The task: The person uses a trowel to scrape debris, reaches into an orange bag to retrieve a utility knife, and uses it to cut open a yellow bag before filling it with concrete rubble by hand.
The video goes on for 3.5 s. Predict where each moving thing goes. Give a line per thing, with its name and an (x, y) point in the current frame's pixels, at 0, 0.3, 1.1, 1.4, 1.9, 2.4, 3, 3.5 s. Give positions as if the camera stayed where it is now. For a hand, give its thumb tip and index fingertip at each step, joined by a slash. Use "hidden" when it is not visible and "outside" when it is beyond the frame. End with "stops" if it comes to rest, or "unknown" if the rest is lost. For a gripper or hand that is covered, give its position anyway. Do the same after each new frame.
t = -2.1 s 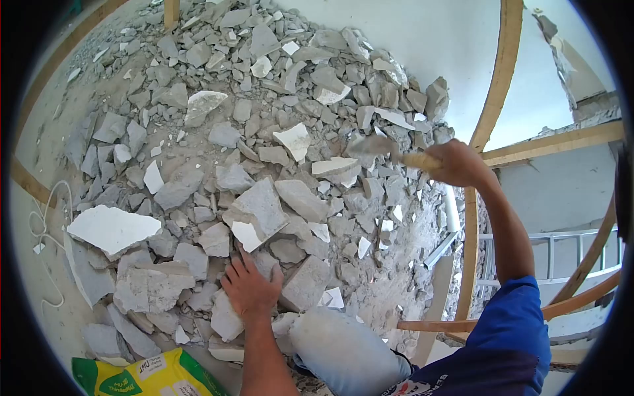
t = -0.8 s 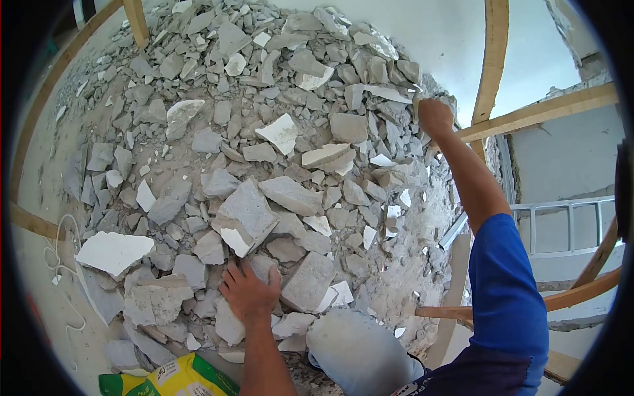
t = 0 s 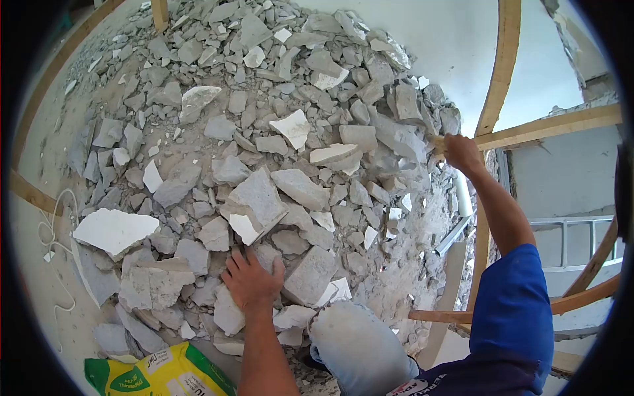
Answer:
wooden-handled trowel: (432, 142) (437, 145) (417, 97) (399, 78) (421, 73) (358, 127) (410, 182) (367, 125)
left hand: (274, 262)/(244, 251) (274, 261)/(243, 248) (276, 262)/(245, 250) (273, 260)/(242, 248) (274, 262)/(243, 248) (276, 262)/(245, 247) (247, 388)/(236, 380) outside
right hand: (451, 150)/(452, 146) (450, 147)/(450, 146) (435, 126)/(444, 121) (402, 91)/(404, 89) (437, 97)/(441, 92) (391, 137)/(390, 131) (419, 195)/(419, 189) (384, 145)/(380, 140)

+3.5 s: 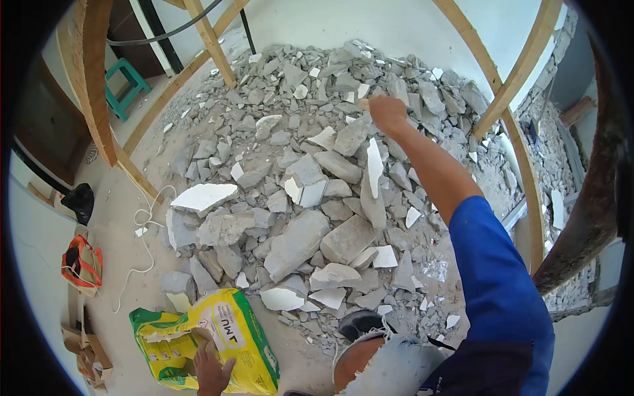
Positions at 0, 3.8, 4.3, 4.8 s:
wooden-handled trowel: (363, 103) hidden hidden (422, 73)

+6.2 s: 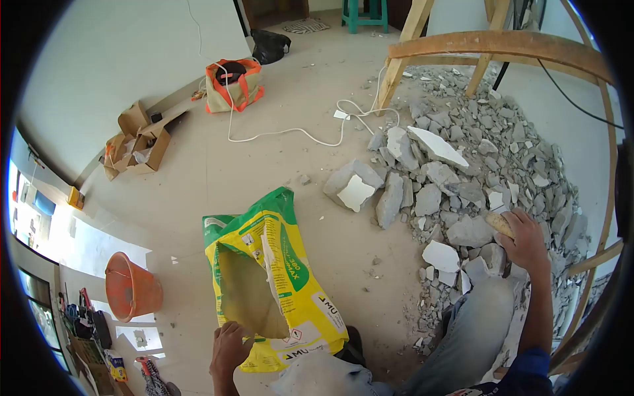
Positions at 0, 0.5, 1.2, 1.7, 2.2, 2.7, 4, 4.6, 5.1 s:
wooden-handled trowel: (492, 222) (406, 238) (415, 250) (412, 253) (407, 247) (398, 241) hidden hidden hidden
yellow and green cement bag: (269, 282) (266, 285) (277, 269) (278, 268) (273, 283) (270, 284) (214, 219) stops
left hand: (252, 341)/(250, 334) (291, 329)/(279, 314) (298, 307)/(296, 294) (302, 307)/(301, 296) (287, 318)/(284, 311) (295, 324)/(287, 319) (153, 144)/(170, 165) (159, 88)/(161, 101) (226, 53)/(226, 58)
right hand: (502, 238)/(507, 215) (424, 260)/(426, 244) (432, 262)/(434, 254) (427, 264)/(428, 255) (426, 258)/(425, 248) (423, 244)/(426, 232) (403, 164)/(411, 170) (261, 53)/(267, 58) (235, 75)/(236, 72)

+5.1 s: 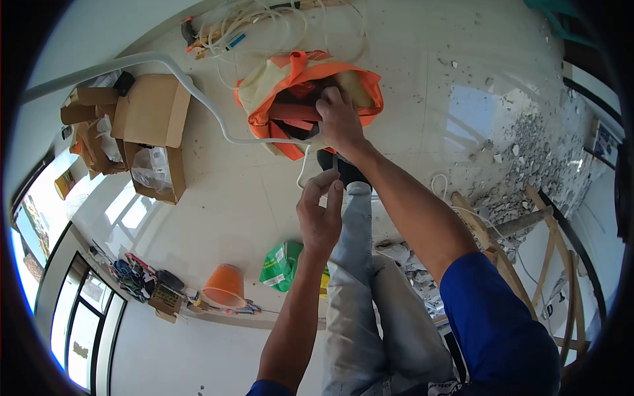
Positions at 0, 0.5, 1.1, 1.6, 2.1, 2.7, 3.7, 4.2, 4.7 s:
orange and beige tool bag: (307, 101) (309, 101) (310, 110) (310, 110) (311, 108) (313, 114) (299, 118) (312, 117) (315, 112)
purple cap with red brim: (295, 117) (309, 128) (341, 168) (326, 170) (326, 167) (325, 185) (275, 205) (276, 206) (280, 202)
black cloth cap: (302, 99) (302, 99) (302, 99) (302, 99) (319, 124) (337, 154) (304, 153) (307, 157) (318, 157)
left hand: (337, 184)/(331, 175) (268, 76)/(267, 63) (314, 123)/(277, 108) (300, 164)/(274, 126) (297, 158)/(289, 117) (299, 180)/(304, 172) (250, 184)/(255, 171) (259, 184)/(261, 178) (265, 177)/(265, 173)
right hand: (324, 122)/(326, 108) (338, 151)/(327, 142) (370, 182)/(344, 167) (308, 119)/(312, 96) (342, 162)/(330, 150) (335, 134)/(329, 133) (333, 117)/(342, 102) (309, 118)/(304, 103) (316, 112)/(311, 101)

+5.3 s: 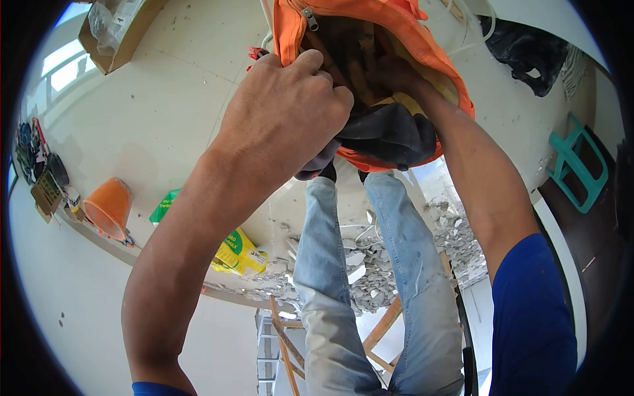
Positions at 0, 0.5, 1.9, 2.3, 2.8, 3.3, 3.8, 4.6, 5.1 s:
orange and beige tool bag: (369, 79) (365, 84) (373, 69) (377, 75) (385, 68) (379, 57) (379, 52) (372, 37) (373, 39)
purple cap with red brim: (317, 161) (314, 165) (278, 159) (298, 158) (301, 155) (299, 144) (318, 151) (338, 133) (339, 133)
black cloth cap: (384, 134) (379, 140) (351, 112) (375, 134) (371, 114) (352, 130) (352, 118) (365, 95) (365, 96)
left hand: (308, 114)/(317, 106) (308, 117)/(314, 111) (252, 105)/(270, 98) (282, 100)/(295, 94) (280, 105)/(291, 97) (302, 118)/(294, 106) (319, 122)/(316, 113) (342, 97)/(348, 89) (343, 101)/(350, 93)
right hand: (364, 72)/(371, 67) (376, 78)/(379, 61) (344, 27)/(345, 19) (343, 50)/(355, 54) (400, 32)/(399, 20) (415, 42)/(402, 25) (402, 30)/(400, 26) (349, 20)/(348, 18) (339, 5)/(338, 2)

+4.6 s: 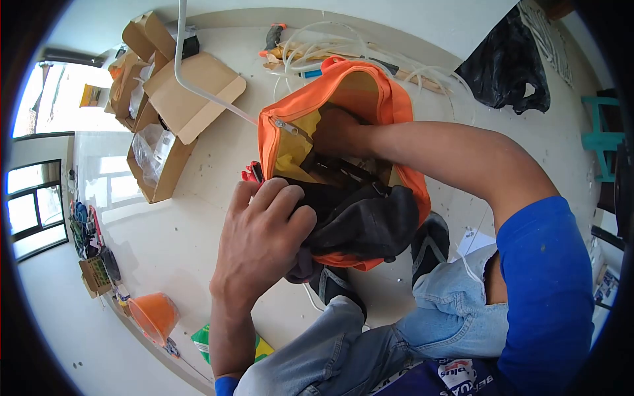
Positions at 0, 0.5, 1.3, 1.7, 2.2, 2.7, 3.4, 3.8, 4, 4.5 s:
orange and beige tool bag: (342, 158) (347, 159) (362, 167) (356, 157) (360, 165) stops
purple cap with red brim: (301, 267) (305, 267) (309, 271) (319, 272) (315, 270) stops
black cloth cap: (359, 220) (365, 223) (370, 227) (379, 222) stops
left hand: (302, 231)/(300, 222) (305, 234)/(305, 225) (301, 233)/(309, 223) (316, 234)/(320, 225) (313, 235)/(316, 226) (311, 235)/(315, 226) (310, 235)/(315, 226) stops
right hand: (332, 148)/(333, 145) (322, 135)/(322, 132) (387, 112)/(390, 109) (360, 158)/(360, 155) (366, 134)/(356, 125) (370, 124)/(354, 118) (371, 158)/(374, 149) (377, 133)/(376, 130) (389, 145)/(389, 143) (389, 129)/(390, 127)

